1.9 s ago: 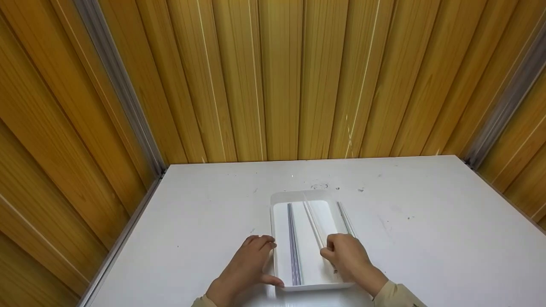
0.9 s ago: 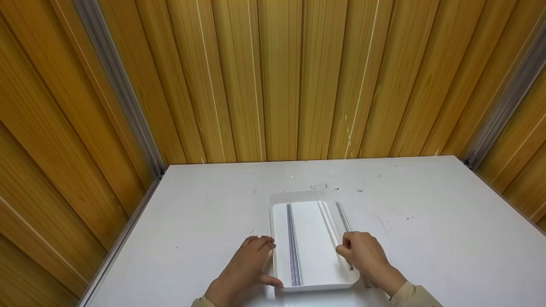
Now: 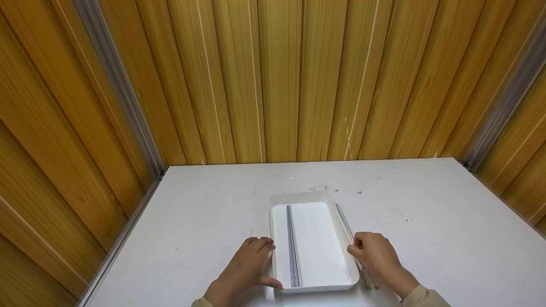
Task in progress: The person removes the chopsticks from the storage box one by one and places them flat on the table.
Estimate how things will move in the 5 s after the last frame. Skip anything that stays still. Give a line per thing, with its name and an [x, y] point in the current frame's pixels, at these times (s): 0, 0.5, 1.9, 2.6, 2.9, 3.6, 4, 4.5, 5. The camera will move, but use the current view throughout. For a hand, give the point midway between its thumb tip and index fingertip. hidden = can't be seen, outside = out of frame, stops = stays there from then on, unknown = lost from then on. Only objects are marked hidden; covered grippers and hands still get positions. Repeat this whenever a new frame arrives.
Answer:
pale pinkish-white chopstick: [349, 232] [356, 233] [363, 237] [362, 241] stops
right hand: [361, 255] [368, 255] [377, 263] [378, 267] [378, 268] [378, 267] [377, 264] [372, 261] [366, 259]

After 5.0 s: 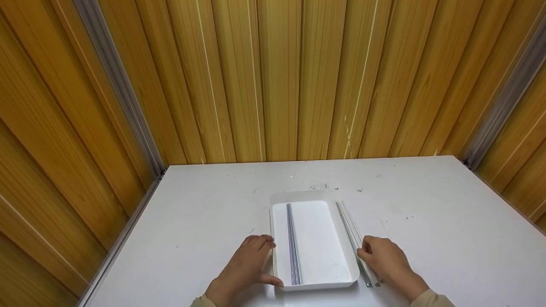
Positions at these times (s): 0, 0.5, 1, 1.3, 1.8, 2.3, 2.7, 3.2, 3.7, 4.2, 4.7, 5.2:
right hand: [366, 257] [360, 253] [351, 250] [346, 250] [334, 250] [320, 251] [313, 255] [306, 262] [304, 267] stops

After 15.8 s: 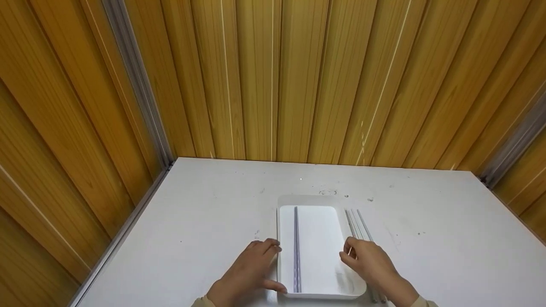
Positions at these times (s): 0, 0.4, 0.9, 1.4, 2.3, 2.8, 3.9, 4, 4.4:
right hand: [347, 259] [339, 261] [330, 263] [319, 268] [310, 274] [306, 275] stops

